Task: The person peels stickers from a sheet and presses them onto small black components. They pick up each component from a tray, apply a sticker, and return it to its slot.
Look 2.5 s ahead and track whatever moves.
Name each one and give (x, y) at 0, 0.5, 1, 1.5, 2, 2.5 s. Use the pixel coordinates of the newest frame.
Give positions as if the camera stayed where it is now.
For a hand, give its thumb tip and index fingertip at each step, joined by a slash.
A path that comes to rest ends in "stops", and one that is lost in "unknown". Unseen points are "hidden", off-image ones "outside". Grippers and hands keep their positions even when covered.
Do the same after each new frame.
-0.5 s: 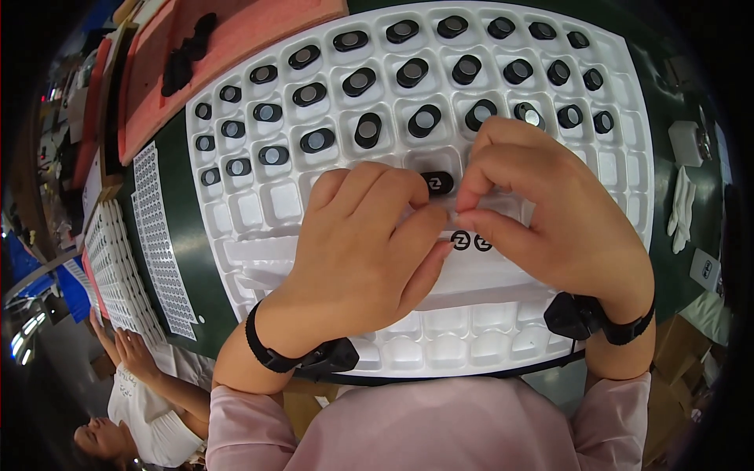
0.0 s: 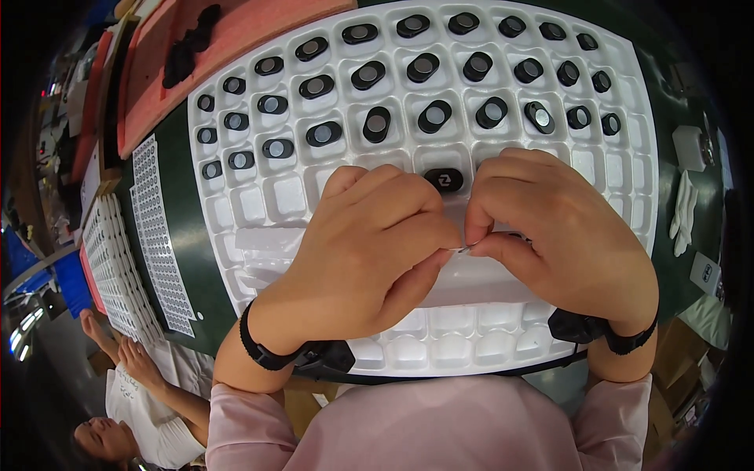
round black logo sticker: (463, 248) (465, 250) (475, 241) (498, 247) (524, 173) (494, 175)
left hand: (428, 254)/(442, 246) (430, 260)/(442, 249) (440, 254)/(443, 244) (465, 249)/(461, 245) (461, 240)/(480, 213) (448, 240)/(484, 187)
right hand: (485, 246)/(493, 233) (486, 247)/(496, 239) (498, 252)/(511, 239) (517, 249)/(532, 246) (541, 188)/(553, 175) (518, 166)/(525, 164)

